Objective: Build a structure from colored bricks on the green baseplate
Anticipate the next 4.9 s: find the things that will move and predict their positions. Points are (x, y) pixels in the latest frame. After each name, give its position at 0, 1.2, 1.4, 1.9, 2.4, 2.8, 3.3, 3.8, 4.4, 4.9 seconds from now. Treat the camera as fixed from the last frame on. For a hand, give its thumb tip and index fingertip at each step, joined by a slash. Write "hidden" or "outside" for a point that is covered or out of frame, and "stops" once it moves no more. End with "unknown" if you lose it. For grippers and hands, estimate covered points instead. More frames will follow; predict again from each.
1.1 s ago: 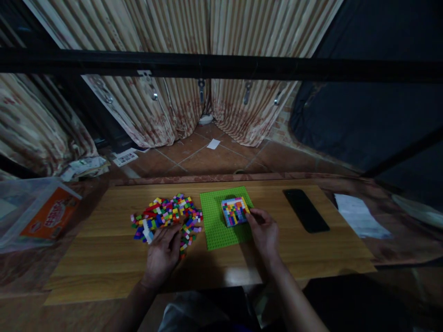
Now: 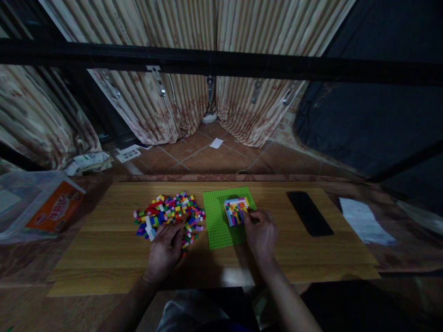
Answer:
long red brick: hidden hidden hidden hidden hidden (151, 215) (151, 208) (252, 215) (253, 211) (253, 210)
left hand: (182, 232)/(186, 227) (178, 234)/(184, 227) (173, 235)/(181, 227) (153, 237)/(160, 227) (153, 238)/(161, 234) (149, 237)/(156, 237) (153, 234)/(157, 232) (156, 232)/(159, 230) stops
right hand: (246, 211)/(248, 218) (252, 220)/(253, 218) (227, 237)/(224, 235) (198, 236)/(190, 236) (158, 213)/(154, 215) (156, 215)/(152, 217) (157, 211)/(154, 212) (257, 219)/(254, 218) (256, 215)/(252, 212) (255, 215)/(250, 212)

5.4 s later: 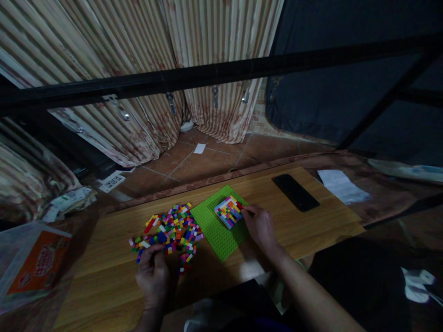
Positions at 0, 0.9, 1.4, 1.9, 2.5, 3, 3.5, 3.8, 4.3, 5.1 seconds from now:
green baseplate with brick structure: (224, 220) (224, 222) (234, 217) (236, 216) (242, 224) stops
long red brick: (239, 207) (238, 207) (242, 195) (243, 196) (244, 203) (244, 203) (244, 203) (244, 203) (244, 203) hidden
long blue brick: hidden hidden hidden hidden hidden (163, 239) (163, 240) (181, 236) (240, 228) (249, 207)
left hand: (160, 253)/(163, 248) (160, 252)/(163, 249) (160, 253)/(164, 249) (150, 260)/(155, 254) (109, 250)/(114, 241) (121, 246)/(125, 239) (121, 246)/(125, 240) (120, 245)/(124, 241) (119, 242)/(123, 240) (121, 240)/(121, 239)
right hand: (245, 209)/(240, 209) (226, 227)/(242, 199) (243, 216)/(250, 192) (249, 217)/(254, 198) (264, 215)/(259, 199) (166, 243)/(151, 237) (168, 245)/(159, 238) (184, 243)/(180, 233) (242, 233)/(241, 222) (256, 209)/(252, 201)

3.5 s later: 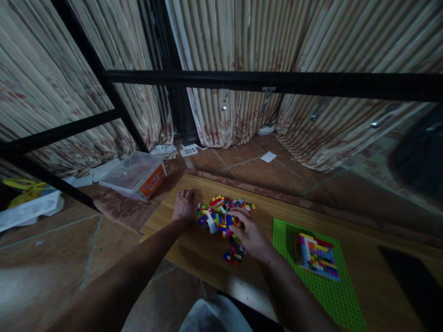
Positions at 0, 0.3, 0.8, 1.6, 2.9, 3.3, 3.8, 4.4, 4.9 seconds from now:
long blue brick: (229, 219) (255, 229) (317, 269) (333, 253) stops
right hand: (231, 226)/(226, 215) (257, 238)/(252, 225) (320, 277)/(319, 262) (347, 263)/(340, 250) (331, 248)/(329, 245) (332, 249)/(325, 246) (348, 259)/(342, 251) (270, 258)/(260, 250) (244, 234)/(236, 229)

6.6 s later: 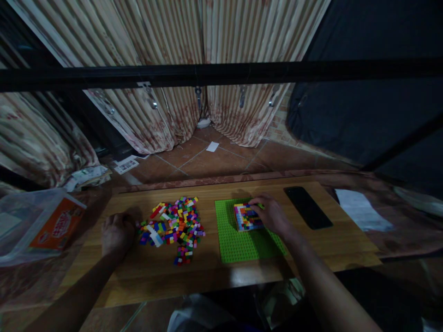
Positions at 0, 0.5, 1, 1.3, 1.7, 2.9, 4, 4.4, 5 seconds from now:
small dark brick: hidden hidden hidden hidden hidden (199, 233) (252, 216) (252, 215) (250, 213)
right hand: (252, 205)/(248, 206) (252, 205)/(249, 203) (252, 204)/(249, 198) (251, 204)/(247, 199) (250, 205)/(246, 198) (200, 234)/(197, 238) (255, 215)/(257, 218) (253, 212)/(258, 216) (250, 211)/(261, 207)

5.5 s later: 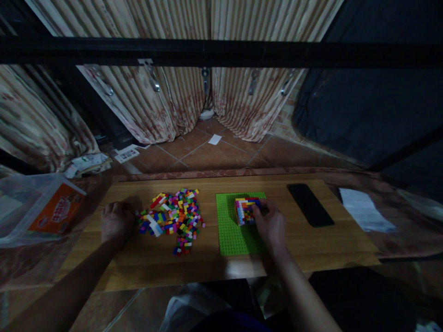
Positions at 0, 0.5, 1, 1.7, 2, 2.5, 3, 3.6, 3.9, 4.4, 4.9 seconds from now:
right hand: (255, 205)/(258, 202) (259, 208)/(257, 205) (253, 209)/(252, 207) (253, 208)/(252, 209) (257, 205)/(256, 207) (255, 210)/(254, 206) (253, 209)/(253, 205) (255, 208)/(255, 208) (256, 207)/(257, 208) (254, 205)/(259, 201) (271, 209)/(274, 206)

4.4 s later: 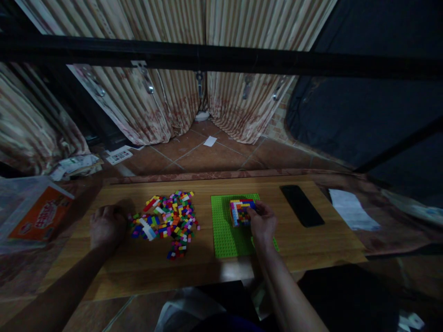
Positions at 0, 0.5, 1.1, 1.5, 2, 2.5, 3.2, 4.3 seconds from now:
long white brick: hidden hidden (147, 231) (147, 231) (145, 223) (178, 223) (256, 216) (246, 223)
right hand: (248, 207)/(253, 203) (264, 211)/(267, 208) (195, 229)/(188, 228) (161, 238)/(155, 237) (144, 225)/(142, 222) (177, 227)/(176, 227) (262, 221)/(259, 218) (253, 225)/(246, 223)

